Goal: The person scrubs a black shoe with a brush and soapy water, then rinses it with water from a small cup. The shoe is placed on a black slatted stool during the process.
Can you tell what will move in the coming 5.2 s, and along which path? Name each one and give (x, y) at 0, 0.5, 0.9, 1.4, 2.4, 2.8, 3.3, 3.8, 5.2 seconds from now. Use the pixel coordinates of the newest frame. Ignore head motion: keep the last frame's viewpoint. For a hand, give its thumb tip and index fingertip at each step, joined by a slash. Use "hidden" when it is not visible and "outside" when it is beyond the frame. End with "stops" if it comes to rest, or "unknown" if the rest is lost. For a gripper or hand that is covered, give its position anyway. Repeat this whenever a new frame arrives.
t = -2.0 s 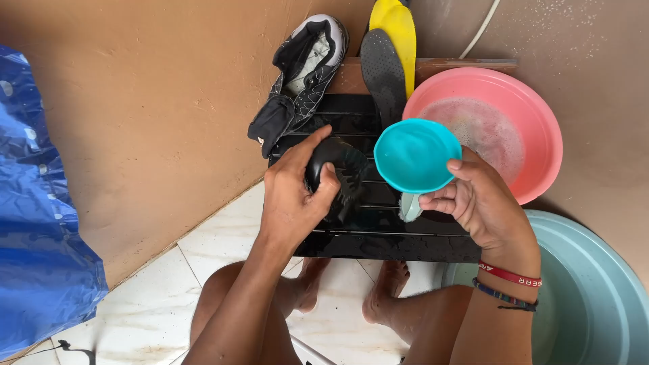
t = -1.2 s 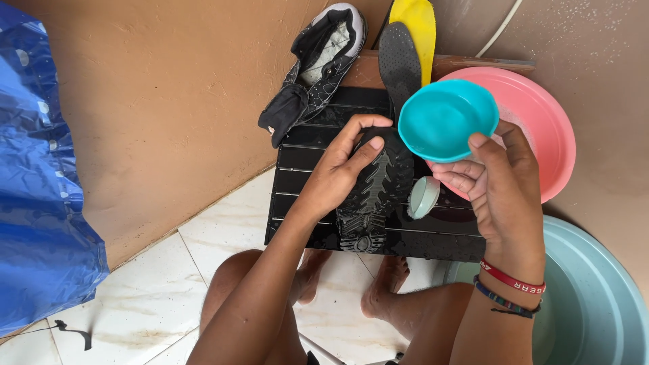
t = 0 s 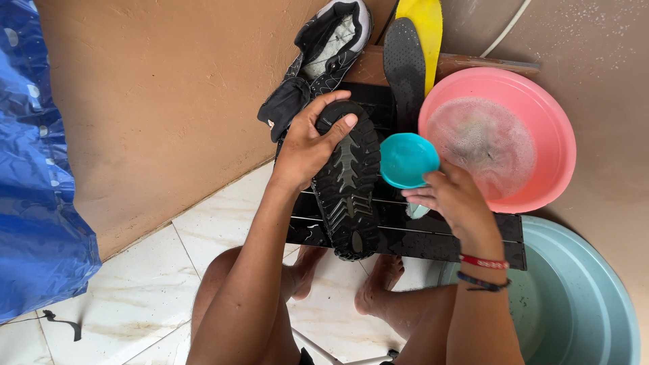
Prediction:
black shoe: (348, 180) (344, 186) (348, 186) (357, 187) (361, 180) (359, 181) (359, 176) (357, 182) (358, 185)
small teal cup: (409, 161) (383, 163) (392, 158) stops
pale green scrub brush: (417, 208) (417, 208) (417, 208) (414, 193) (399, 169) (386, 180) (362, 209) (382, 185) (387, 187)
left hand: (353, 113)/(348, 90) (360, 127)/(353, 104) (357, 121)/(359, 100) (333, 104)/(353, 104) (358, 111)/(355, 105) (359, 118)/(357, 110) (354, 120)/(357, 113) (356, 120)/(361, 113) (357, 122)/(363, 117)
right hand: (422, 174)/(422, 157) (390, 174)/(390, 163) (390, 180)/(404, 176) (412, 197)/(431, 195) (376, 179)/(410, 144) (366, 194)/(390, 168) (339, 232)/(356, 199) (357, 200)/(385, 175) (361, 209)/(377, 177)

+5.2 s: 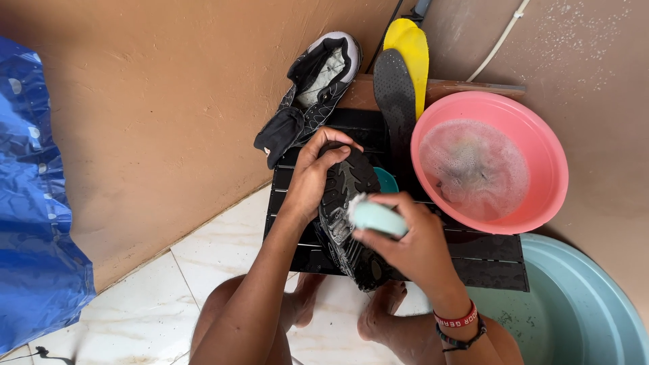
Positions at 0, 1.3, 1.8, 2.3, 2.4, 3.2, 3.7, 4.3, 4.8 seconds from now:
black shoe: (350, 213) (351, 214) (353, 204) (349, 219) (357, 225) (366, 211) (367, 232) (367, 232) (360, 235)
pale green scrub brush: (376, 217) (377, 219) (357, 238) (370, 219) (397, 197) (365, 232) (409, 203) (412, 196) (386, 217)
left hand: (347, 151)/(353, 146) (348, 157)/(351, 151) (346, 155)/(350, 149) (350, 158)/(361, 155) (355, 159)/(364, 157) (356, 160)/(377, 167) (363, 167)/(383, 172) (357, 171)/(381, 172) (364, 169)/(387, 170)
right hand: (354, 237)/(369, 204) (353, 234)/(381, 208) (331, 255)/(356, 221) (347, 236)/(374, 208) (367, 209)/(399, 192) (337, 249)/(365, 213) (381, 212)/(410, 186) (385, 210)/(409, 188) (360, 228)/(384, 208)

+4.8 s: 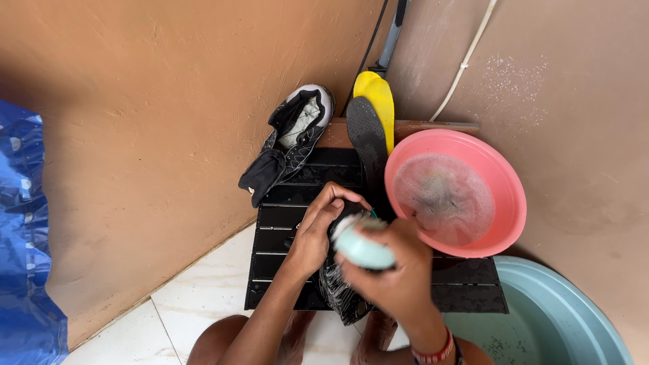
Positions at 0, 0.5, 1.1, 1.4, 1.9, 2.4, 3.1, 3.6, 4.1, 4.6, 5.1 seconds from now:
black shoe: (341, 264) (341, 262) (353, 231) (349, 246) (347, 259) (349, 241) (352, 264) (347, 261) (325, 253) stops
pale green scrub brush: (363, 245) (362, 254) (356, 257) (360, 254) (373, 246) (357, 268) (387, 232) (424, 220) (384, 235) (352, 248) (340, 267)
left hand: (340, 202)/(361, 203) (339, 201)/(359, 203) (347, 200)/(365, 202) (343, 200)/(361, 202) (341, 200)/(359, 202) (343, 200)/(360, 203) (345, 205)/(363, 208) (359, 221)/(352, 203) (312, 184)/(320, 179) (329, 192)/(323, 188) (327, 193)/(322, 188)
right hand: (340, 257)/(361, 237) (340, 271)/(356, 248) (337, 275)/(346, 255) (346, 276)/(360, 254) (358, 262)/(353, 253) (346, 291)/(350, 286) (374, 241)/(388, 246) (418, 216)/(423, 236) (365, 241)/(376, 255) (332, 259)/(339, 247) (321, 287)/(334, 278)

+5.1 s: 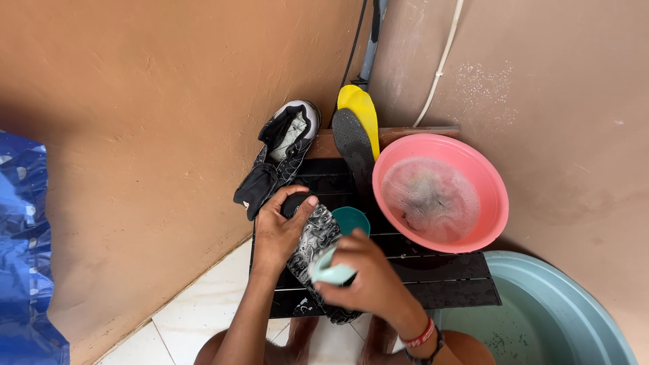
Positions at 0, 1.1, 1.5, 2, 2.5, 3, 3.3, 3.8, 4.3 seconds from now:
black shoe: (318, 253) (307, 251) (308, 249) (317, 239) stops
pale green scrub brush: (332, 268) (391, 224) (369, 226) (362, 246) (336, 265) (342, 261) (349, 250) (345, 257) (346, 243)
left hand: (314, 199)/(310, 195) (306, 196)/(300, 188) (310, 197)/(280, 180) (311, 196)/(294, 172) (308, 189)/(292, 169) (304, 190)/(288, 170) (303, 190)/(288, 171) (301, 190)/(286, 172) (304, 190)/(292, 169)
right hand: (315, 289)/(327, 279) (399, 206)/(402, 229) (365, 217)/(372, 238) (352, 236)/(364, 253) (315, 268)/(338, 281) (328, 268)/(345, 274) (336, 262)/(348, 267) (333, 272)/(351, 276) (334, 254)/(353, 261)

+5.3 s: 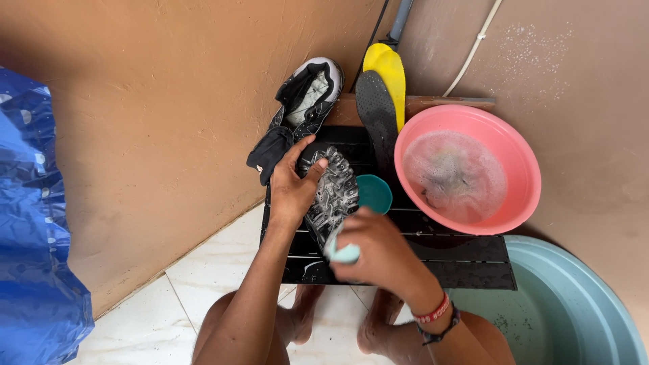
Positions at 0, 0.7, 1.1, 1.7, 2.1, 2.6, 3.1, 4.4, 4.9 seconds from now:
pale green scrub brush: (342, 246) (338, 265) (337, 259) (350, 229) (346, 233) (335, 251) (369, 213) (380, 221) (377, 227)
left hand: (323, 155)/(314, 131) (321, 154)/(312, 131) (323, 160)/(313, 136) (326, 159)/(317, 135) (324, 155)/(314, 132) (322, 155)/(313, 132) (333, 159)/(309, 134) (339, 178)/(298, 140) (342, 189)/(297, 145)
right hand: (334, 264)/(347, 257) (335, 277)/(345, 269) (334, 273)/(348, 267) (340, 243)/(347, 236) (331, 248)/(351, 242) (322, 265)/(337, 259) (360, 211)/(372, 222) (368, 214)/(380, 230) (359, 230)/(380, 242)

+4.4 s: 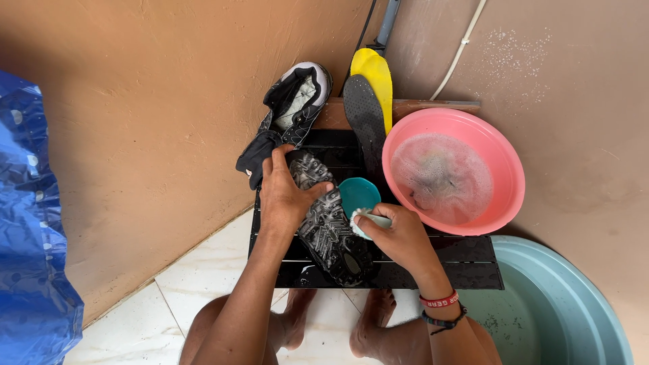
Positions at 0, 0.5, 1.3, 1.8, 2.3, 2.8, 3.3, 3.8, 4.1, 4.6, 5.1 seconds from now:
pale green scrub brush: (369, 223) (365, 229) (345, 243) (335, 232) (334, 258) (339, 268) (360, 241) (393, 219) (400, 217) (411, 215) (429, 219)
left hand: (328, 181)/(287, 144) (332, 192)/(286, 149) (335, 215)/(311, 153) (333, 211)/(316, 155) (333, 209)/(314, 158) (331, 209)/(313, 157) (331, 205)/(312, 155) (328, 207)/(316, 162) (321, 247)/(351, 209) (333, 260)/(345, 209) (356, 230)/(330, 175)
right hand: (357, 217)/(369, 233) (347, 232)/(369, 244) (329, 248)/(349, 257) (318, 242)/(328, 246) (319, 280)/(344, 271) (328, 287)/(348, 282) (346, 263)/(367, 256) (373, 226)/(397, 241) (381, 215)/(402, 234) (407, 203)/(415, 225) (448, 186)/(431, 198)

